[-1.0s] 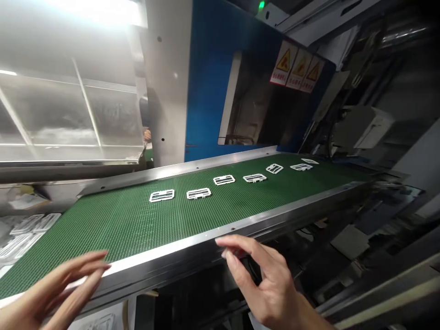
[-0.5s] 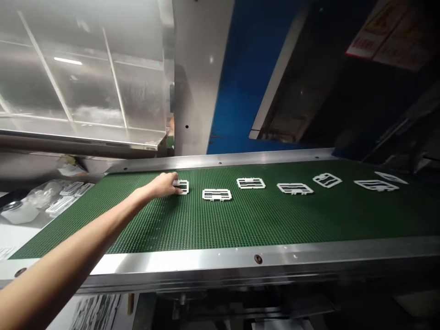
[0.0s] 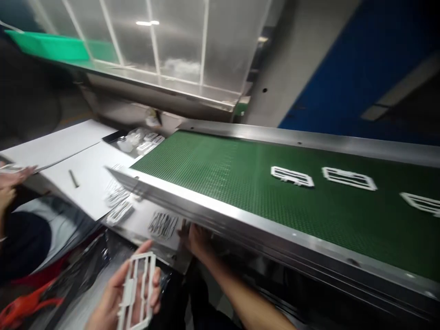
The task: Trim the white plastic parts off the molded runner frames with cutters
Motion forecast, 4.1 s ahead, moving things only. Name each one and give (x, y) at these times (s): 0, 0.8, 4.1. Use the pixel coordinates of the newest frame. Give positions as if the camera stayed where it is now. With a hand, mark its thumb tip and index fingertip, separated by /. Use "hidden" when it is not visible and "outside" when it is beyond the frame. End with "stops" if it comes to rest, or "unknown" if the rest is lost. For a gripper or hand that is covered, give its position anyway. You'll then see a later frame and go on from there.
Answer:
white plastic runner frame: (137, 291) outside outside
cutters with beige handles: hidden (209, 305) outside
left hand: (138, 263)/(148, 241) (153, 303)/(158, 292) outside

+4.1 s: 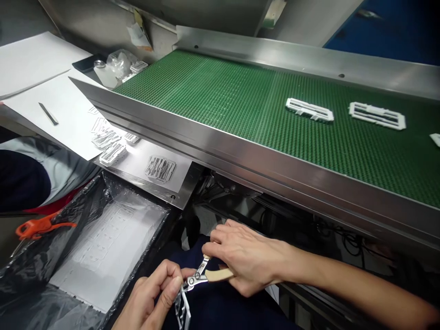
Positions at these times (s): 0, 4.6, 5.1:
white plastic runner frame: (182, 309) hidden (178, 270)
white plastic runner frame: (309, 110) hidden (199, 286)
cutters with beige handles: (207, 272) (210, 286) (224, 267)
right hand: (230, 275)/(217, 263) (195, 314)/(208, 290) (242, 277)/(238, 266)

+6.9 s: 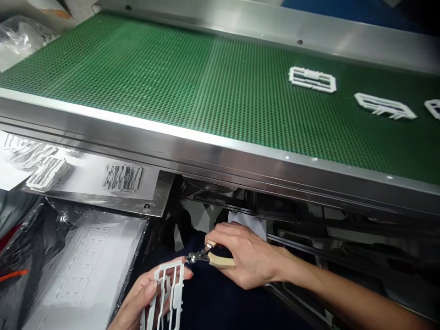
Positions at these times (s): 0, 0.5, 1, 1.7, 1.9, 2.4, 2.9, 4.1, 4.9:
white plastic runner frame: (148, 310) (151, 312) (153, 315) (159, 317) (159, 320) (158, 323) (162, 316) (129, 300) (112, 294)
white plastic runner frame: (168, 295) (171, 296) (174, 298) (181, 282) (181, 283) (180, 282) (179, 273) (139, 271) (124, 267)
cutters with beige handles: (210, 257) (207, 259) (208, 246) (200, 281) (199, 283) (195, 283) (200, 267) (164, 193) (136, 160)
right hand: (220, 263)/(217, 255) (224, 266)/(217, 255) (213, 258)/(222, 255) (197, 310)/(207, 285) (194, 311)/(205, 285) (188, 307)/(202, 285) (190, 282)/(210, 280) (162, 202)/(161, 199) (121, 169)/(125, 168)

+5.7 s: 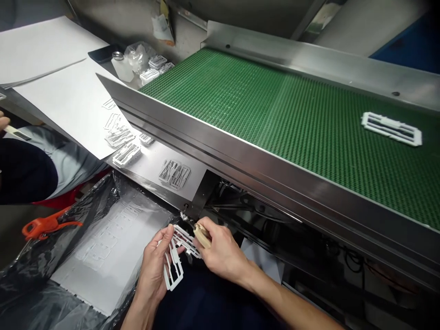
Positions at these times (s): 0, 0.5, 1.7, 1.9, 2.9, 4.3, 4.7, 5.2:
white plastic runner frame: (173, 268) (198, 278) (206, 291) (211, 284) (212, 326) outside outside outside
white plastic runner frame: (186, 241) (184, 254) (184, 271) (180, 276) (179, 310) (193, 308) (196, 307) (194, 296)
cutters with beige handles: (198, 233) (210, 231) (203, 248) (216, 241) (232, 297) (239, 300) (240, 302) (243, 286)
left hand: (174, 226)/(176, 227) (166, 223)/(182, 227) (170, 234)/(186, 239) (176, 239)/(178, 240) (200, 300)/(204, 293) (215, 301)/(206, 322) (220, 301)/(205, 321) (219, 296)/(210, 305)
right hand: (196, 243)/(201, 238) (196, 252)/(204, 243) (192, 269)/(198, 257) (203, 261)/(210, 254) outside/(219, 314) (267, 309)/(248, 294) (268, 304)/(259, 298) (268, 294)/(268, 294)

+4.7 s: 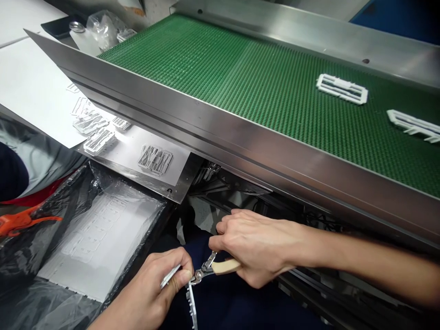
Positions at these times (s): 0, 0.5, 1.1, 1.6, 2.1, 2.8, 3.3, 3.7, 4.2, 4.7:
white plastic runner frame: (192, 305) (191, 299) (187, 278) (190, 282) (188, 278) (183, 263) (188, 260) (189, 251) (190, 250) (197, 244)
white plastic runner frame: (170, 275) (171, 266) (165, 278) (168, 281) (166, 277) (168, 279) (168, 275) (167, 267) (173, 271) (173, 256)
cutters with beige handles: (214, 266) (218, 253) (217, 246) (218, 246) (218, 235) (212, 238) (214, 231) (214, 241) (212, 229) (218, 226)
left hand: (194, 267)/(181, 286) (194, 263)/(187, 273) (181, 262)/(193, 243) (183, 268)/(195, 252) (181, 262)/(194, 246) (166, 239)/(182, 226) (171, 228)/(177, 222) (178, 225)/(176, 221) (171, 222)/(177, 218) (161, 219)/(178, 217)
right hand: (239, 264)/(232, 260) (241, 257)/(240, 256) (231, 255)/(218, 242) (236, 251)/(228, 243) (226, 244)/(229, 242) (200, 262)/(205, 252) (201, 254)/(207, 246) (206, 253)/(209, 246) (197, 255)/(205, 247) (203, 250)/(209, 238)

